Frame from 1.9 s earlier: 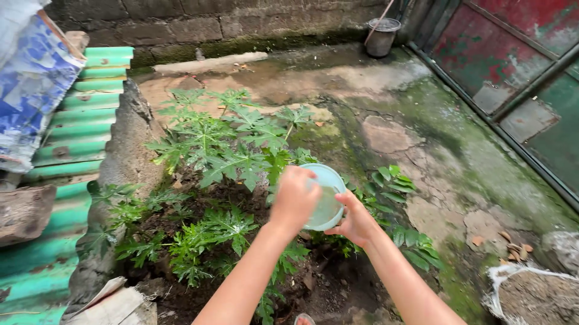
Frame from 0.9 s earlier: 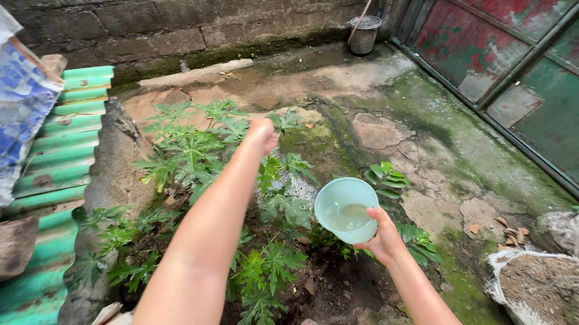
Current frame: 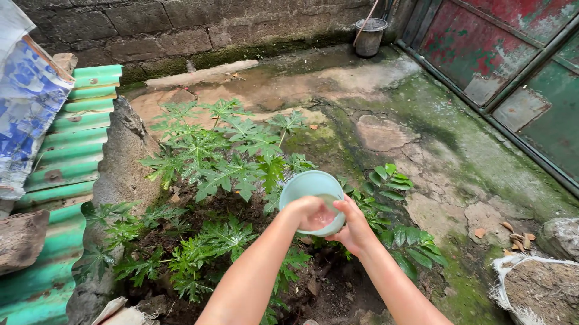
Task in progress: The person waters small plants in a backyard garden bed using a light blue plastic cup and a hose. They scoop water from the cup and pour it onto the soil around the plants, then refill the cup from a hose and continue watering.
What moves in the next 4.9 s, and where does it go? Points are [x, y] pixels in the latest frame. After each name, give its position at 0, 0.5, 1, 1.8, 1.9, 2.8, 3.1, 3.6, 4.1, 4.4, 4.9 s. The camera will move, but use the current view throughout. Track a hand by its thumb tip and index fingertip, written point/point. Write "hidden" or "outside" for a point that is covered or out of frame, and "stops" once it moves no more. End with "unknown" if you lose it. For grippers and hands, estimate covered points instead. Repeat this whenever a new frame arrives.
light blue plastic cup: [312, 202] [298, 194] [269, 188] [231, 218] [245, 214] [232, 212] [211, 238] [248, 216] [255, 218] [244, 178] [201, 152]
left hand: [325, 210]/[325, 213] [215, 144]/[223, 138] [203, 149]/[211, 153] [227, 182]/[236, 181] [214, 159]/[223, 156] [242, 212]/[244, 222] [237, 249]/[236, 251] [158, 141]/[168, 136] [140, 188]/[147, 193] [175, 187]/[180, 189] [153, 147]/[162, 144]
right hand: [332, 196]/[336, 187] [313, 184]/[320, 180] [282, 179]/[293, 173] [246, 213]/[253, 197] [260, 212]/[263, 200] [244, 213]/[258, 197] [225, 235]/[238, 220] [258, 216]/[275, 205] [268, 211]/[281, 204] [240, 163]/[274, 161] [205, 130]/[228, 144]

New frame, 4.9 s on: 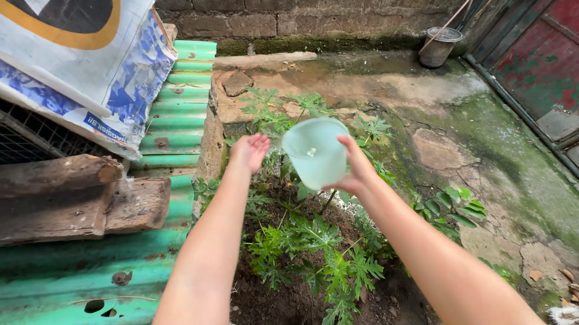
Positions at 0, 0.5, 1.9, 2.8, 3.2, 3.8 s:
light blue plastic cup: [316, 153] [394, 248] [372, 249] [435, 281] [436, 237] [470, 250]
left hand: [253, 137]/[257, 134] [235, 230]/[240, 233] [274, 222]/[276, 225] [273, 213]/[267, 222] [348, 200]/[348, 204] [342, 198]/[340, 200]
right hand: [335, 134]/[337, 148] [404, 239]/[417, 242] [376, 237]/[402, 235] [459, 272]/[451, 293] [446, 230]/[472, 238] [497, 244]/[487, 254]

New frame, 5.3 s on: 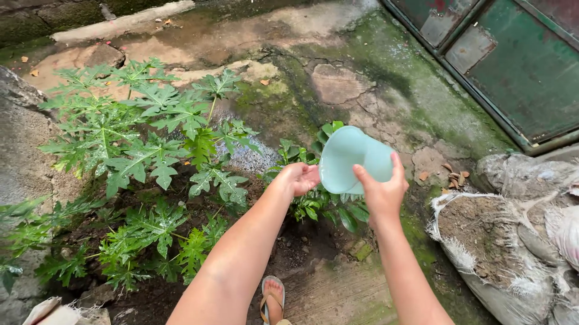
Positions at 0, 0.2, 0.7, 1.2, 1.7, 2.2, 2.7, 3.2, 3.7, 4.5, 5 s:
light blue plastic cup: [356, 161] [351, 162] [300, 157] [196, 187] [263, 202] [119, 214] [227, 220] [167, 249] [71, 317] [52, 304] [174, 244]
left hand: [309, 166]/[317, 167] [304, 159]/[310, 164] [248, 150]/[250, 159] [175, 191]/[186, 187] [133, 224]/[141, 231] [133, 205]/[154, 206] [77, 228]/[92, 218] [48, 290]/[65, 274] outside/[44, 307] outside/[28, 293] [76, 255]/[151, 212]
right hand: [356, 162]/[393, 151] [367, 159]/[387, 161] [307, 153]/[339, 147] [196, 178]/[231, 159] [261, 192]/[296, 182] [115, 252]/[121, 189] [241, 211]/[258, 207] [172, 244]/[209, 229] outside/[123, 279] [155, 247]/[168, 243] [292, 242]/[291, 216]

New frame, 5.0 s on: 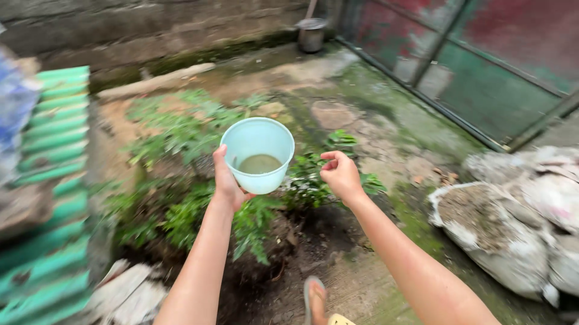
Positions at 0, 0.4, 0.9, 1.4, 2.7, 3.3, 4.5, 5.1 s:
light blue plastic cup: [258, 155] [340, 137] [408, 103] [422, 71] outside outside outside outside
left hand: [223, 136]/[238, 147] [318, 112]/[319, 129] [393, 80]/[385, 102] [412, 46]/[403, 69] outside/[330, 2] outside outside outside
right hand: [324, 175]/[322, 159] [403, 168]/[402, 157] [473, 137]/[468, 131] [476, 99]/[471, 95] outside outside outside outside

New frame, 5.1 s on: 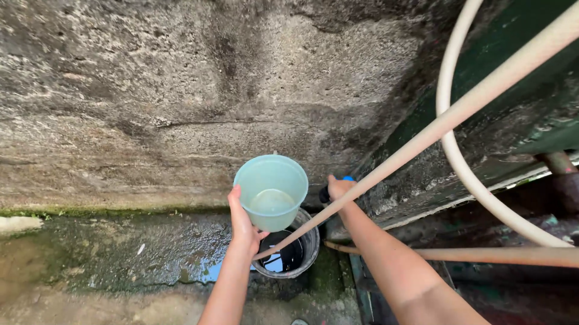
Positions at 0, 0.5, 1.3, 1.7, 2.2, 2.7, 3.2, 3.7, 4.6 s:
light blue plastic cup: [271, 191] [248, 214] outside outside hidden outside hidden hidden hidden
beige garden hose: [443, 125] [434, 290] hidden hidden hidden hidden hidden hidden hidden
blue tap handle: [347, 180] [352, 196] [352, 196] hidden hidden hidden hidden hidden hidden
left hand: [235, 178]/[248, 193] [211, 204]/[225, 215] outside outside unknown
right hand: [324, 178]/[346, 183] [352, 288]/[368, 280] outside outside unknown

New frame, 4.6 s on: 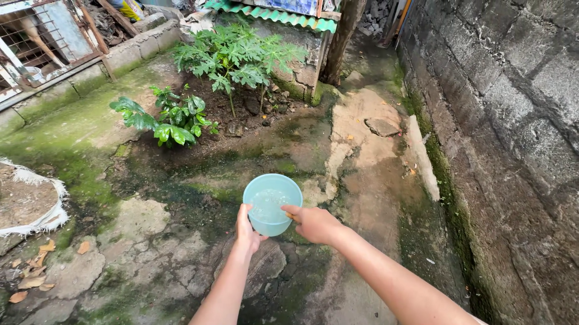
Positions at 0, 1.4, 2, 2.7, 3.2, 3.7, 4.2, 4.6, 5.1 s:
light blue plastic cup: [272, 204] [270, 204] [271, 205] [255, 194] [186, 194] [160, 186] [158, 188] [172, 183] [187, 179]
beige garden hose: [292, 215] [293, 214] [293, 212] [297, 190] [294, 146] [271, 152] [272, 161] [278, 168] [306, 169]
left hand: [253, 199]/[247, 203] [250, 202]/[246, 204] [252, 202]/[247, 205] [237, 195]/[234, 197] [163, 202]/[165, 200] [133, 196]/[132, 195] [128, 199]/[132, 195] [145, 194]/[146, 191] [163, 185]/[160, 184]
right hand: [300, 227]/[286, 206] [299, 222]/[287, 204] [298, 221]/[288, 204] [301, 200]/[289, 183] [293, 159]/[287, 144] [274, 167]/[267, 150] [275, 169]/[268, 157] [281, 176]/[274, 168] [300, 180]/[298, 169]

